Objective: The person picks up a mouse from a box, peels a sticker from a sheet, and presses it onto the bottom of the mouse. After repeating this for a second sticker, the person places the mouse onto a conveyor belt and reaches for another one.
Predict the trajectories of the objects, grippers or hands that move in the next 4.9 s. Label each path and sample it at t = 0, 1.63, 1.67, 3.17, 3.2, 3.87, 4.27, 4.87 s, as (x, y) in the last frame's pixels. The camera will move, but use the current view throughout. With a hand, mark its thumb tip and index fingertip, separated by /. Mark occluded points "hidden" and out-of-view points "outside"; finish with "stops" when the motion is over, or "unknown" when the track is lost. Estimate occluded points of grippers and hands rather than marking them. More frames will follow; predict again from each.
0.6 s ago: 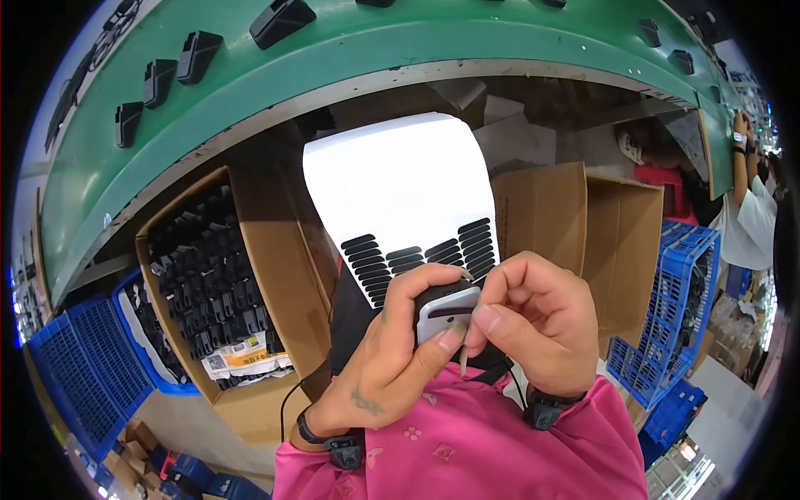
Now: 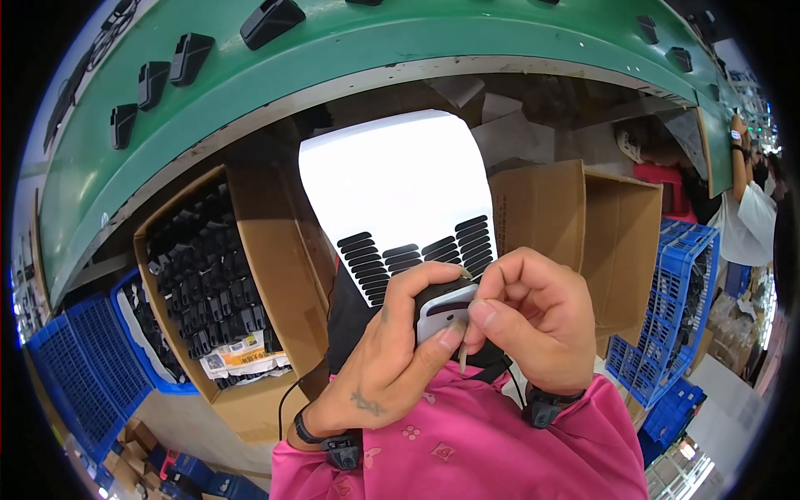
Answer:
black mouse with grey base: (445, 311) (438, 334) (438, 339) (372, 305) (376, 307) (420, 337) stops
black oblong sticker: hidden hidden hidden (460, 245) (467, 249) (421, 344) (421, 340) (419, 335)
left hand: (454, 331)/(444, 272) (436, 348)/(413, 282) (432, 356)/(414, 293) (395, 317)/(376, 258) (400, 318)/(379, 263) (433, 355)/(423, 297) stops
right hand: (481, 305)/(484, 298) (450, 348)/(458, 324) (452, 352)/(459, 326) (477, 263)/(481, 260) (483, 266)/(487, 263) (457, 344)/(462, 338) (456, 339)/(461, 336) (453, 336)/(457, 331)

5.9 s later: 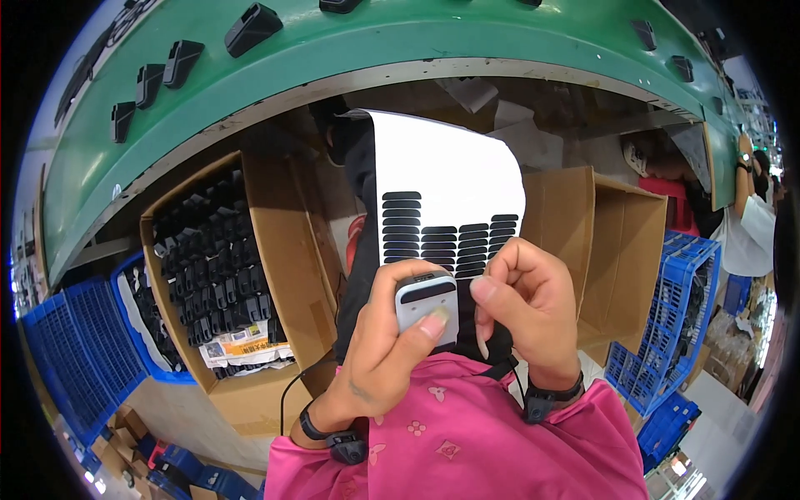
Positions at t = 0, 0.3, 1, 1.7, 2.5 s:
black mouse with grey base: (426, 309) (341, 276) (264, 334) hidden hidden
black mouse with grey base: (121, 121) (121, 121) (121, 121) (121, 121) (358, 224)
left hand: (436, 316)/(429, 268) (337, 266)/(336, 258) (269, 335)/(258, 334) (183, 268)/(174, 269) (326, 208)/(308, 176)
right hand: (476, 285)/(493, 290) (527, 252)/(531, 265) (552, 218)/(551, 230) (551, 226)/(550, 236) (501, 235)/(510, 211)

